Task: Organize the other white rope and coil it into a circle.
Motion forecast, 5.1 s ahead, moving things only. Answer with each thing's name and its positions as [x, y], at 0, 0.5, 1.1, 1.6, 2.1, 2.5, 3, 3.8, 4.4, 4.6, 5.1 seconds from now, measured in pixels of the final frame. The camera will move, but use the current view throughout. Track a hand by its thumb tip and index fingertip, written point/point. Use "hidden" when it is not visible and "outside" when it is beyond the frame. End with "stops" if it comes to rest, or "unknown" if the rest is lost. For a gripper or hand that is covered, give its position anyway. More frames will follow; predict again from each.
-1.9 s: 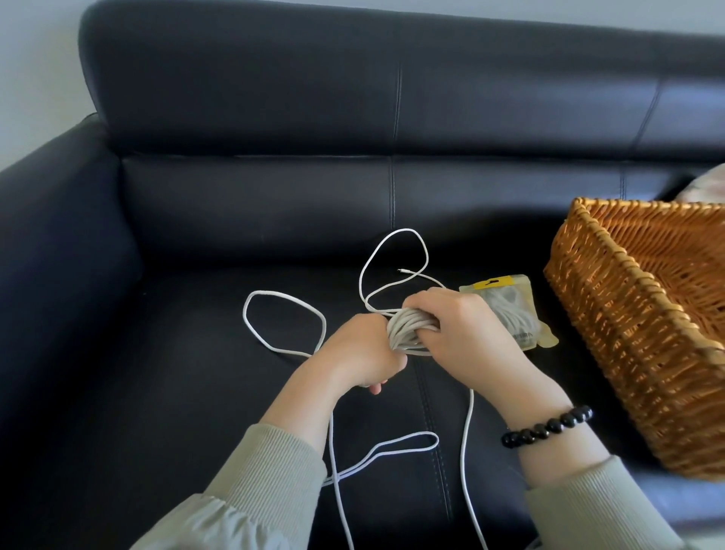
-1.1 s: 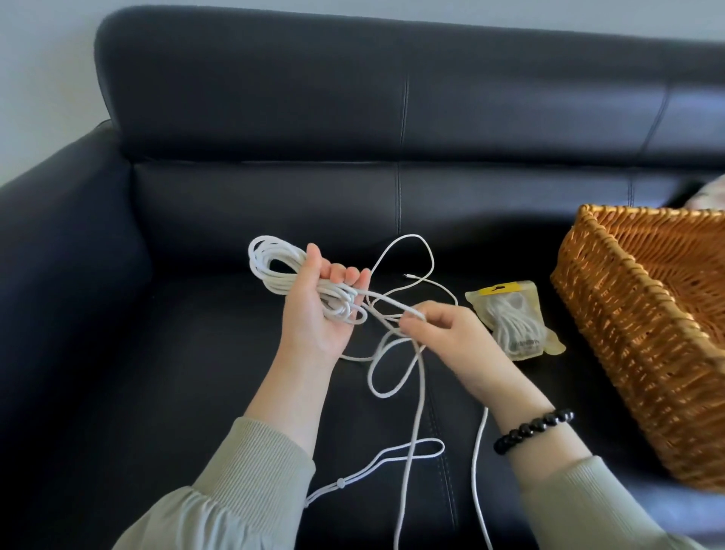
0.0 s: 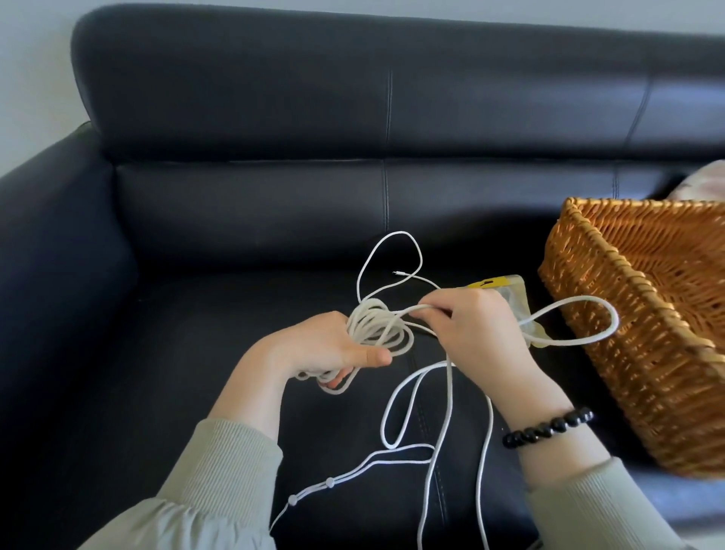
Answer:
long white cable: [368, 332] [378, 334] [378, 337] [381, 343] [362, 308] [344, 288] [313, 287] [263, 269] [353, 301] [371, 325] [384, 347]
left hand: [395, 355]/[350, 371] [386, 360]/[377, 371] [393, 373]/[385, 377] [404, 378]/[397, 379] [394, 324]/[391, 342] [376, 273]/[387, 276] [309, 249]/[322, 261] [288, 260]/[294, 274] [375, 287]/[360, 327] [390, 294]/[378, 354] [401, 313]/[388, 377]
right hand: [413, 302]/[414, 316] [409, 304]/[398, 313] [416, 316]/[385, 299] [395, 324]/[389, 301] [417, 307]/[410, 310] [398, 313]/[387, 329] [402, 359]/[380, 358] [381, 347]/[380, 353] [403, 310]/[397, 318] [403, 301]/[410, 310] [404, 301]/[417, 307]

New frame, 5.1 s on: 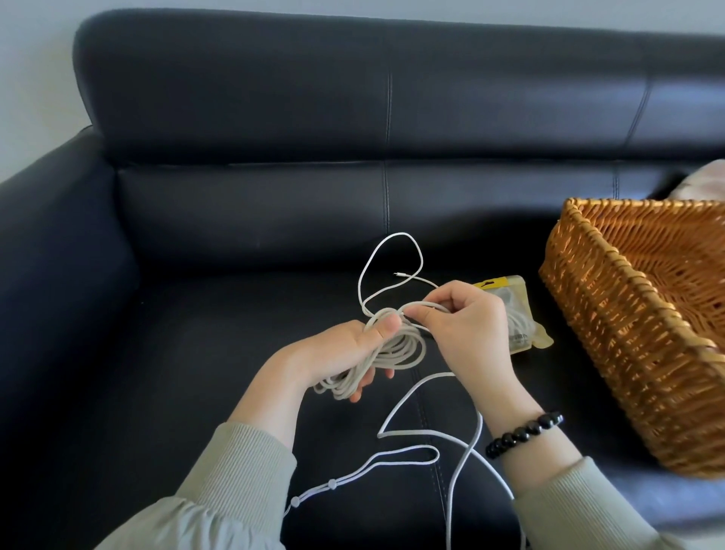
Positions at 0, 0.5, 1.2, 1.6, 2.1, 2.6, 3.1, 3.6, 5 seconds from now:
long white cable: [385, 348] [391, 348] [344, 292] [332, 289] [308, 286] [312, 276] [367, 319] [402, 354] [403, 353]
left hand: [401, 314]/[389, 378] [399, 379]/[380, 383] [375, 295]/[368, 307] [352, 276]/[371, 270] [328, 273]/[334, 279] [325, 276]/[325, 273] [403, 308]/[385, 336] [433, 387]/[417, 372] [411, 393]/[412, 393]
right hand: [404, 303]/[417, 309] [406, 308]/[414, 314] [405, 316]/[400, 333] [407, 324]/[394, 327] [369, 343]/[356, 336] [375, 345]/[369, 358] [408, 331]/[417, 339] [417, 313]/[420, 319] [431, 343]/[393, 312]

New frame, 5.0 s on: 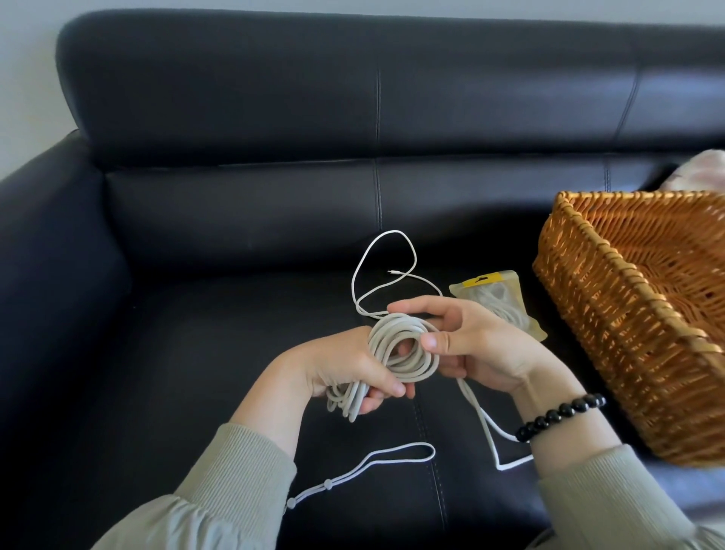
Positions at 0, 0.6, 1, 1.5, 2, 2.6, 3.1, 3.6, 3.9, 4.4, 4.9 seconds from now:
long white cable: [394, 352] [405, 346] [388, 337] [365, 304] [336, 296] [325, 308] [312, 288] [377, 330] [402, 357] [400, 358] [381, 326]
left hand: [403, 391]/[404, 391] [411, 393]/[418, 386] [405, 371]/[400, 374] [392, 313]/[402, 319] [362, 282]/[373, 288] [345, 288]/[358, 288] [331, 300]/[330, 313] [407, 323]/[396, 360] [438, 384]/[392, 392] [394, 385]/[385, 381] [396, 354]/[391, 358]
right hand: [420, 341]/[384, 310] [415, 327]/[413, 307] [417, 297]/[412, 300] [421, 306]/[412, 324] [402, 320]/[398, 342] [372, 346]/[383, 360] [376, 352]/[379, 362] [428, 314]/[424, 319] [421, 313]/[427, 320] [419, 314]/[430, 333] [427, 303]/[422, 318]

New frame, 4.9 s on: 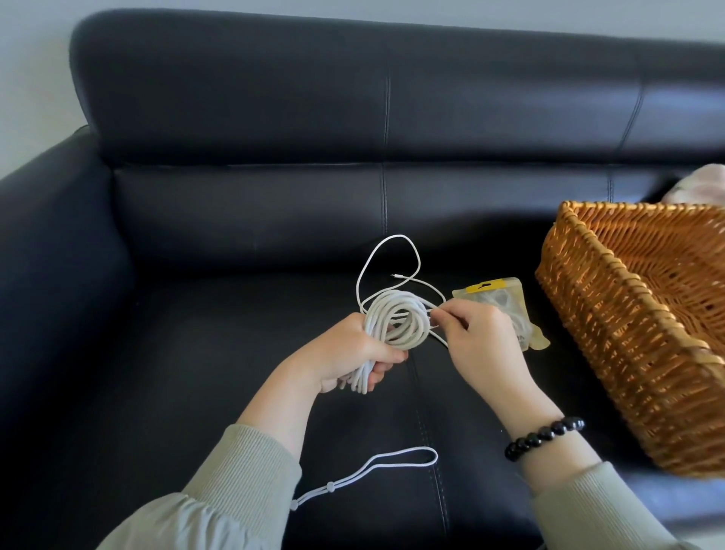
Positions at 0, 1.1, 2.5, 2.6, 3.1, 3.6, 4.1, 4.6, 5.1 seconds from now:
long white cable: [387, 329] [345, 299] [348, 288] [351, 286] [373, 318] [405, 363] [415, 382] [393, 353] [395, 353]
left hand: [403, 358]/[397, 361] [369, 291]/[382, 281] [359, 297]/[361, 290] [354, 292]/[354, 280] [393, 321]/[375, 335] [429, 330]/[398, 384] [402, 400]/[395, 392] [387, 378]/[381, 378] [401, 388]/[409, 389]
right hand: [434, 308]/[429, 323] [403, 325]/[408, 336] [383, 364]/[404, 367] [386, 369]/[407, 370] [425, 333]/[419, 339] [438, 318]/[430, 321] [435, 316]/[437, 327] [418, 324]/[412, 339] [417, 340]/[403, 322]

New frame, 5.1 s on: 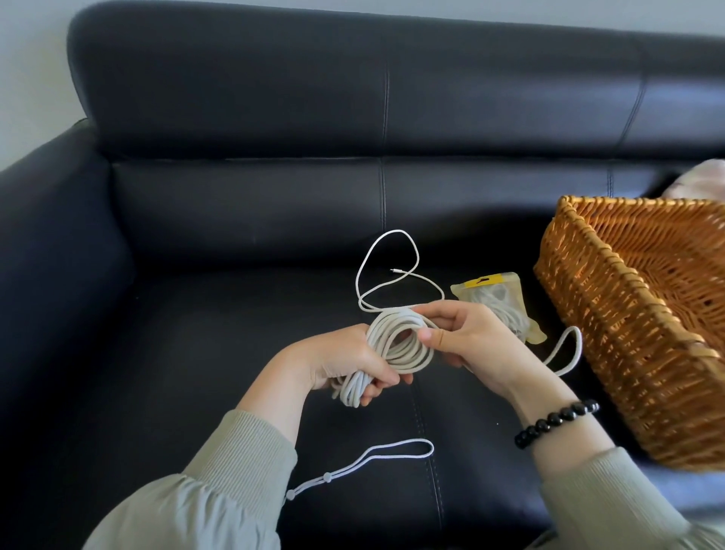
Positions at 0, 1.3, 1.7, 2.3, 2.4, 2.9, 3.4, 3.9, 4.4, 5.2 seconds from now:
long white cable: [391, 346] [376, 307] [342, 296] [320, 297] [322, 290] [363, 305] [410, 361] [423, 376] [407, 360] [401, 364]
left hand: [397, 381]/[404, 381] [401, 326]/[393, 329] [371, 290]/[382, 287] [346, 292]/[350, 303] [348, 297]/[349, 305] [385, 307]/[373, 326] [437, 381]/[409, 383] [430, 408]/[413, 399] [402, 384]/[392, 385] [413, 401]/[414, 405]
right hand: [412, 332]/[399, 315] [432, 299]/[430, 316] [405, 329]/[408, 334] [379, 358]/[383, 363] [383, 357]/[382, 362] [428, 329]/[426, 339] [429, 320]/[427, 325] [424, 319]/[428, 329] [426, 324]/[421, 331] [404, 349]/[415, 359]

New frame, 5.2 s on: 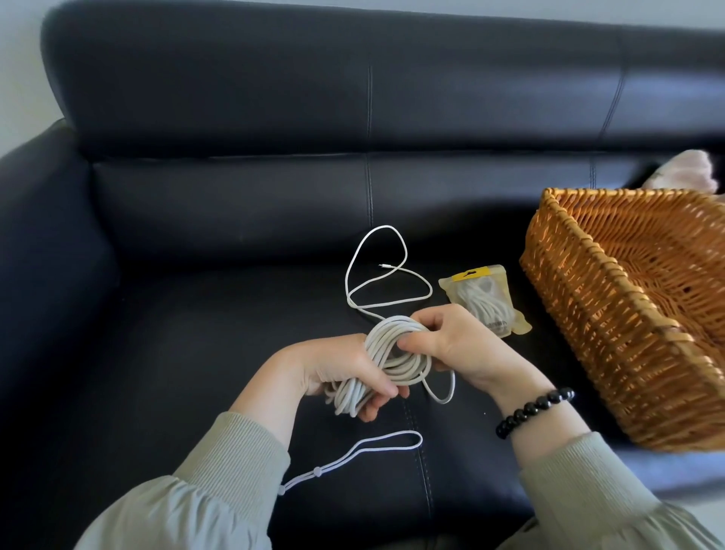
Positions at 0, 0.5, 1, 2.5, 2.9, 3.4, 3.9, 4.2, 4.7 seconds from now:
long white cable: [387, 357] [394, 348] [401, 359] [370, 318] [337, 296] [322, 301] [295, 296] [301, 276] [357, 307]
left hand: [400, 393]/[401, 397] [414, 383]/[394, 383] [432, 396]/[412, 396] [407, 343]/[378, 346] [364, 282]/[361, 301] [340, 281]/[360, 286] [318, 279]/[324, 288] [321, 283]/[318, 294] [379, 309]/[365, 331]
right hand: [390, 342]/[401, 352] [401, 303]/[380, 296] [403, 293]/[401, 324] [423, 290]/[407, 307] [404, 303]/[404, 306] [384, 327]/[382, 332] [368, 355]/[366, 357] [384, 346]/[381, 353] [402, 321]/[405, 325]

